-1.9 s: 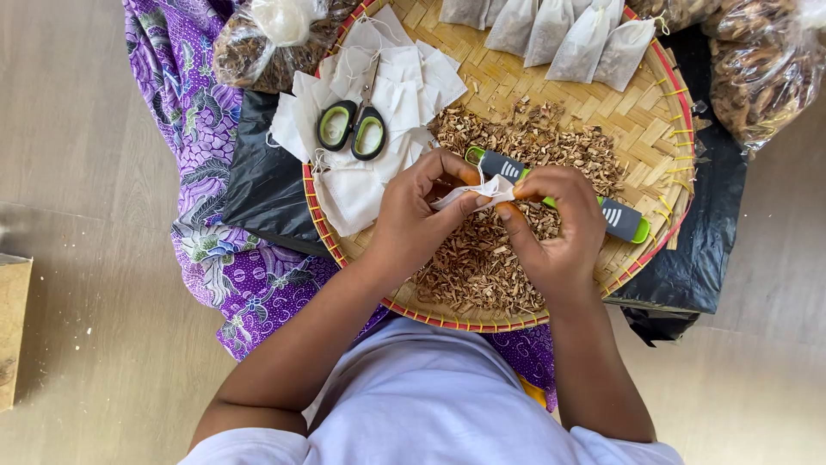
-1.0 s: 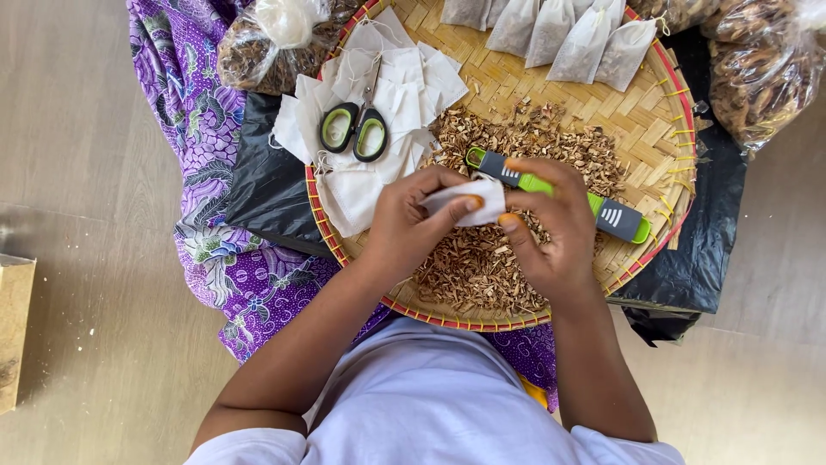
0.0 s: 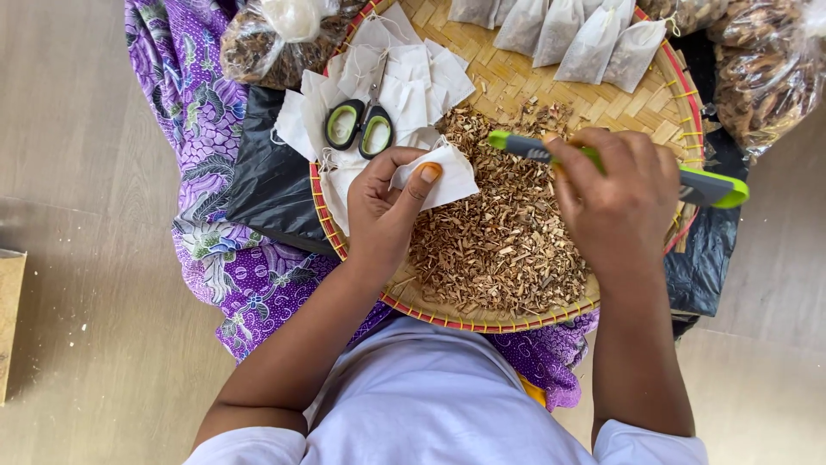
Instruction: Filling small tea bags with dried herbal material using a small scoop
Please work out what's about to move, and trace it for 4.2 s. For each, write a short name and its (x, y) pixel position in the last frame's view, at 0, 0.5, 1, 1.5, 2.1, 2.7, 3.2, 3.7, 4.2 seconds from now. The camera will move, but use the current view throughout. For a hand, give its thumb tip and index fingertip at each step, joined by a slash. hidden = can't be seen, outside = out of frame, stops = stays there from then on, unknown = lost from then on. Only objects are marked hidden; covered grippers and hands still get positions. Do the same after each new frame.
small white drawstring tea bag: (440, 177) (448, 180) (468, 192) (482, 212) (483, 198) (475, 196) (470, 185) (471, 192) (476, 200)
green and gray measuring scoop: (612, 168) (618, 171) (618, 196) (628, 195) (660, 193) (681, 199) (715, 195) (686, 216) (645, 211)
left hand: (432, 170)/(434, 164) (441, 173)/(440, 166) (464, 186)/(460, 177) (485, 207)/(484, 194) (490, 221)/(493, 180) (489, 220)/(483, 172) (475, 199)/(477, 179) (476, 201)/(483, 179) (474, 210)/(482, 182)
right hand: (557, 157)/(553, 138) (549, 195)/(538, 171) (581, 213)/(568, 177) (575, 211)/(561, 177) (573, 177)/(572, 187) (595, 166)/(592, 178) (647, 195)/(642, 161) (611, 230)/(604, 195) (598, 225)/(585, 187)

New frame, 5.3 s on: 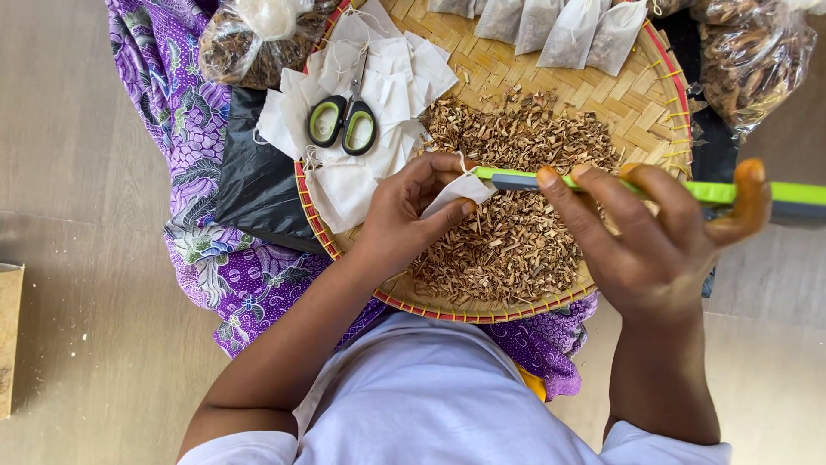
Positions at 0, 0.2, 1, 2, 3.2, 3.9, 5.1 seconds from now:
small white drawstring tea bag: (461, 192) (457, 186) (448, 182) (461, 196) (478, 197) (444, 166) (453, 174)
green and gray measuring scoop: (649, 191) (651, 183) (611, 189) (647, 195) (555, 186) (559, 183) (588, 200)
left hand: (469, 207)/(467, 168) (466, 200)/(463, 164) (453, 192)/(454, 164) (474, 211)/(472, 167) (475, 216)/(467, 171) (432, 174)/(421, 165) (445, 179)/(436, 168)
right hand: (543, 174)/(542, 186) (591, 180)/(593, 144) (566, 205)/(548, 168) (567, 175)/(549, 174) (510, 206)/(517, 195) (541, 194)/(545, 157) (553, 217)/(541, 175)

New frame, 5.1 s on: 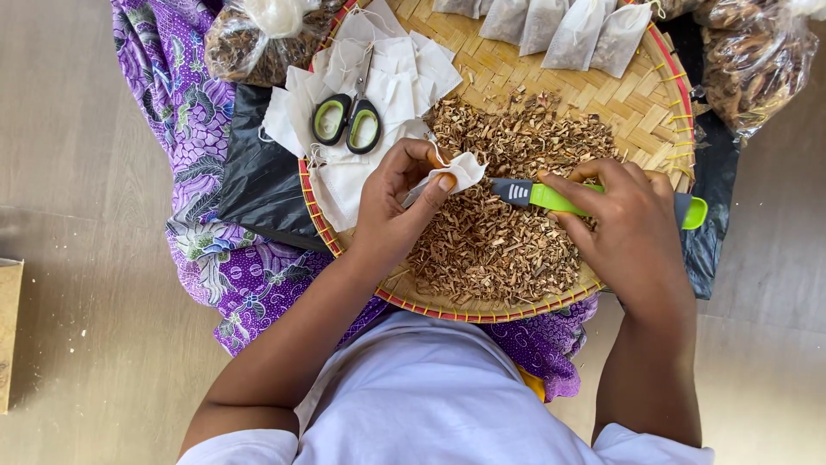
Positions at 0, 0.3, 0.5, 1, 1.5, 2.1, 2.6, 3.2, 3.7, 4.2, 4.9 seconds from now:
small white drawstring tea bag: (457, 173) (462, 174) (472, 179) (475, 192) (476, 192) (478, 189) (467, 179) (469, 188) (476, 187) (486, 196) (454, 163)
green and gray measuring scoop: (590, 200) (604, 203) (626, 200) (640, 197) (654, 201) (657, 200) (593, 186) (615, 198) (638, 194) (559, 187) (556, 187)
left hand: (449, 178)/(440, 167) (457, 181)/(447, 170) (464, 187)/(455, 178) (475, 200)/(466, 187) (474, 202)/(464, 184) (474, 203)/(464, 179) (464, 191)/(448, 180) (461, 197)/(455, 188) (474, 200)/(455, 189) (469, 203)/(463, 187) (430, 168)/(431, 159)
right hand: (555, 217)/(543, 176) (580, 220)/(569, 172) (599, 218)/(602, 163) (599, 191)/(593, 162) (593, 173)/(582, 184) (598, 165)/(603, 185) (559, 194)/(549, 166) (580, 211)/(592, 171) (592, 174)/(597, 175) (498, 217)/(509, 188) (534, 195)/(546, 156)

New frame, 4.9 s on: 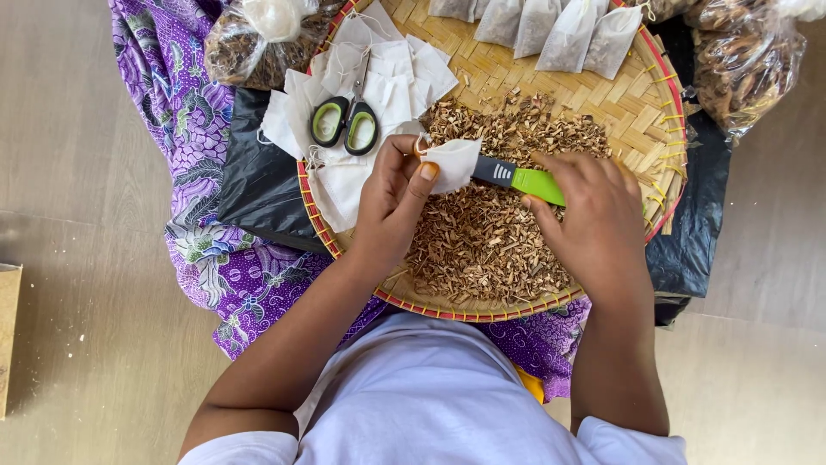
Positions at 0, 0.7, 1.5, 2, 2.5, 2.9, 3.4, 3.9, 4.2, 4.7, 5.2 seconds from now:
small white drawstring tea bag: (450, 164) (451, 168) (461, 181) (463, 187) (465, 186) (458, 186) (447, 164) (452, 167) (457, 170) (468, 184) (444, 162)
green and gray measuring scoop: (551, 187) (579, 167) (600, 191) (632, 178) (651, 187) (629, 186) (661, 178) (569, 198) (596, 197) (638, 186) (545, 234)
left hand: (427, 168)/(427, 160) (437, 172)/(434, 164) (444, 183)/(449, 179) (458, 189)/(455, 184) (457, 193)/(453, 180) (454, 187)/(449, 180) (435, 173)/(431, 161) (440, 175)/(431, 165) (446, 181)/(440, 173) (459, 191)/(452, 182) (437, 175)/(424, 165)
right hand: (529, 195)/(541, 157) (554, 185)/(535, 150) (581, 211)/(569, 166) (570, 175)/(580, 145) (601, 156)/(589, 166) (570, 182)/(581, 164) (617, 187)/(618, 145) (535, 217)/(525, 179) (567, 213)/(563, 173) (581, 170)/(588, 161) (513, 250)/(492, 217)

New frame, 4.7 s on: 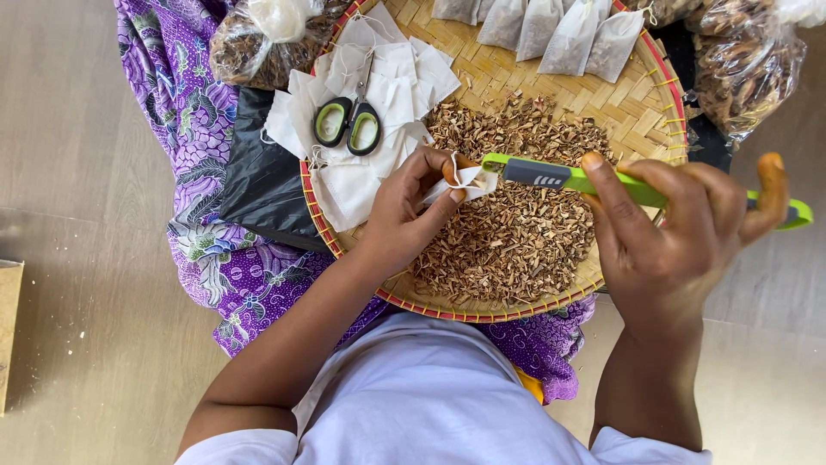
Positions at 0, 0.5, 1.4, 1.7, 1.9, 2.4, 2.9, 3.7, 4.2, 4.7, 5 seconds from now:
small white drawstring tea bag: (470, 183) (446, 162) (459, 167) (463, 172) (466, 175) (469, 185) (465, 190) (491, 202) (495, 201) (495, 204) (488, 217)
green and gray measuring scoop: (639, 187) (546, 235) (632, 204) (594, 200) (617, 200) (641, 198) (638, 210) (572, 209) stops
left hand: (461, 190)/(454, 182) (439, 174)/(426, 164) (450, 178)/(441, 171) (453, 180)/(446, 174) (455, 183)/(449, 176) (462, 191)/(455, 176) (462, 194)/(458, 181) (472, 202)/(472, 192) (473, 196)/(469, 186) (471, 190)/(468, 183) (481, 197)/(486, 182)
right hand: (582, 171)/(589, 161) (514, 250)/(493, 217) (592, 213)/(589, 172) (567, 211)/(562, 170) (592, 215)/(592, 167) (580, 174)/(584, 169) (588, 182)/(584, 195) (511, 205)/(518, 194) (498, 226)/(512, 176) (480, 202)/(482, 193) (485, 202)/(487, 194)

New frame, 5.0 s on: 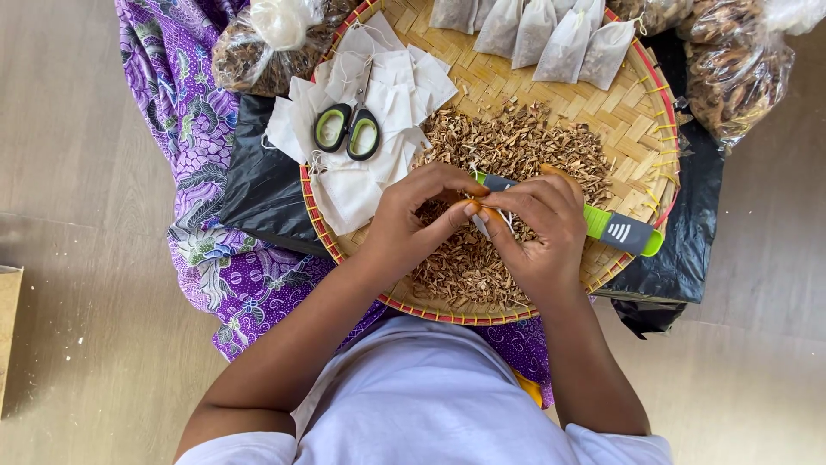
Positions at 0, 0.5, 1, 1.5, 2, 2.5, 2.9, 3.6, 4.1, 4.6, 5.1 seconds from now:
small white drawstring tea bag: (484, 222) (480, 207) (506, 206) (504, 208) (494, 186) (497, 192) (496, 200) (472, 217) (485, 226) (491, 231) (487, 245)
left hand: (477, 203)/(481, 188) (475, 197)/(472, 196) (477, 210)/(479, 192) (480, 211)/(480, 189) (475, 203)/(477, 202) (477, 204)/(475, 202) (476, 204)/(474, 203) (466, 203)/(466, 201) (475, 202)/(477, 200) (492, 210)/(489, 196) (503, 234)/(499, 190)
right hand: (481, 207)/(483, 200) (523, 197)/(522, 188) (505, 197)/(505, 193) (500, 200)/(499, 195) (496, 196)/(494, 203) (488, 209)/(493, 209) (504, 208)/(508, 208) (511, 223)/(511, 221) (521, 211)/(519, 210) (510, 215)/(506, 210) (505, 233)/(504, 223)

